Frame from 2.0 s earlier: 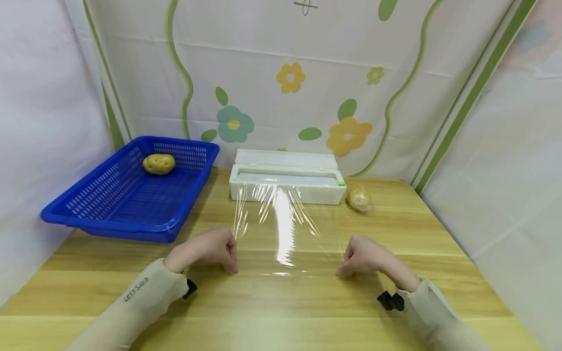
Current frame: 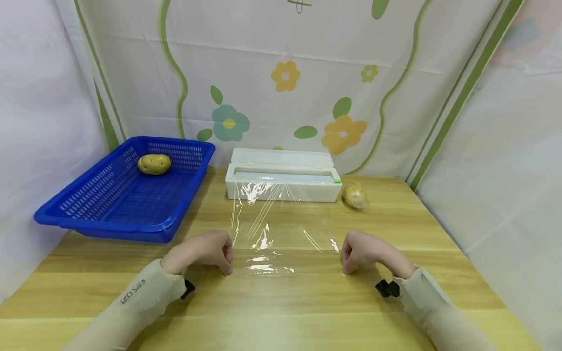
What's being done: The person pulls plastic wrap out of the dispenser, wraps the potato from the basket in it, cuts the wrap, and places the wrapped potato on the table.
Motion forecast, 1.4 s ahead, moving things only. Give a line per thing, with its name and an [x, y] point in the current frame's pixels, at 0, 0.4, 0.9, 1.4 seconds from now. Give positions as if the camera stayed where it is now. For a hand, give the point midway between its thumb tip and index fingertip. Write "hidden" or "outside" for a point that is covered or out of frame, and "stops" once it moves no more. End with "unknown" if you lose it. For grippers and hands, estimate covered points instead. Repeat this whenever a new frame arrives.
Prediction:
left hand: [226, 271] [227, 265] [229, 243] [216, 181]

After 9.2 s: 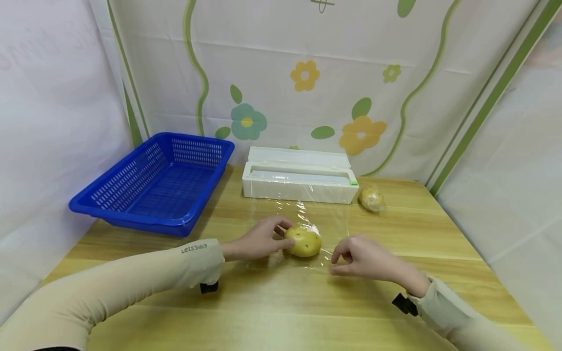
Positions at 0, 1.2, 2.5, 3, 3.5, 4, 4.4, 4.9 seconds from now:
yellow potato: [303, 242] [301, 242] [300, 239] [299, 236] [301, 233] [302, 230] [303, 227] [303, 221]
clear plastic wrap sheet: [299, 229] [299, 229] [300, 225] [300, 223] [300, 222] [303, 221] [302, 218] [303, 214]
left hand: [294, 236] [284, 277] [284, 243] [285, 230] [287, 228] [296, 235] [299, 228] [302, 222]
right hand: [334, 272] [318, 274] [319, 247] [316, 237] [316, 232] [316, 227] stops

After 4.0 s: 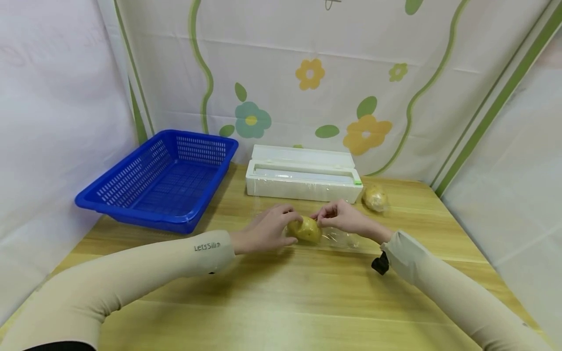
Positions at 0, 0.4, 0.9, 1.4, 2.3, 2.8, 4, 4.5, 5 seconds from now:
yellow potato: [306, 229] [307, 226] [306, 220] [304, 216] [301, 213] [301, 211] [303, 208] [301, 205] [302, 202]
clear plastic wrap sheet: [306, 220] [306, 217] [306, 213] [304, 209] [302, 207] [302, 206] [303, 203] stops
left hand: [299, 234] [302, 227] [305, 221] [302, 215] [301, 211] [298, 211] [297, 210] [296, 204] [295, 200]
right hand: [319, 226] [320, 221] [322, 225] [310, 221] [307, 215] [306, 215] [306, 212] [306, 210] [303, 204]

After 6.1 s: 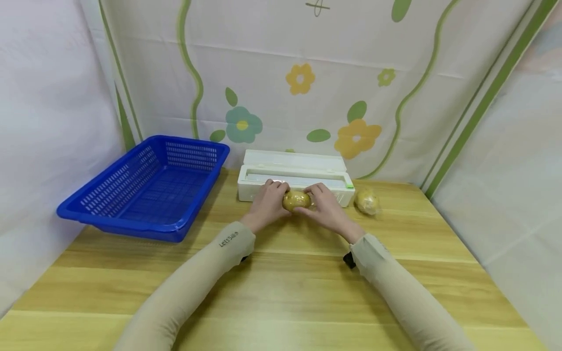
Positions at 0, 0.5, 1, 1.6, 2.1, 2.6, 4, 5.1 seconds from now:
clear plastic wrap sheet: [297, 199] [295, 198] [296, 198] [295, 199] [294, 200] [295, 199] [296, 199] [314, 206]
left hand: [291, 204] [291, 203] [292, 204] [294, 205] [295, 207] [292, 205] [287, 208] [304, 203]
right hand: [299, 202] [298, 203] [300, 202] [299, 202] [299, 205] [299, 203] [303, 205] [354, 186]

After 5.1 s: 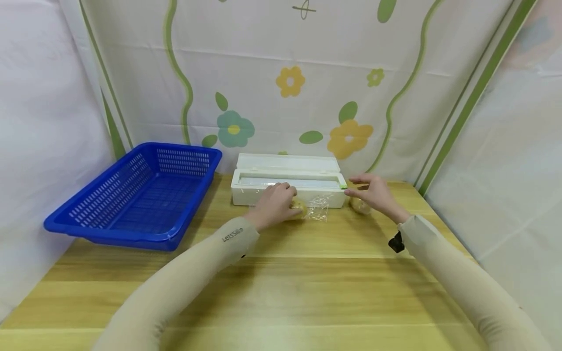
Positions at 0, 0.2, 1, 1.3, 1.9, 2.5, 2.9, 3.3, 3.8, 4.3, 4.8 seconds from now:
clear plastic wrap sheet: [309, 208] [263, 211] stops
left hand: [299, 205] [312, 197] [338, 186] [343, 187] [344, 188] [340, 187] [336, 187] [312, 188] [267, 185] [259, 184] unknown

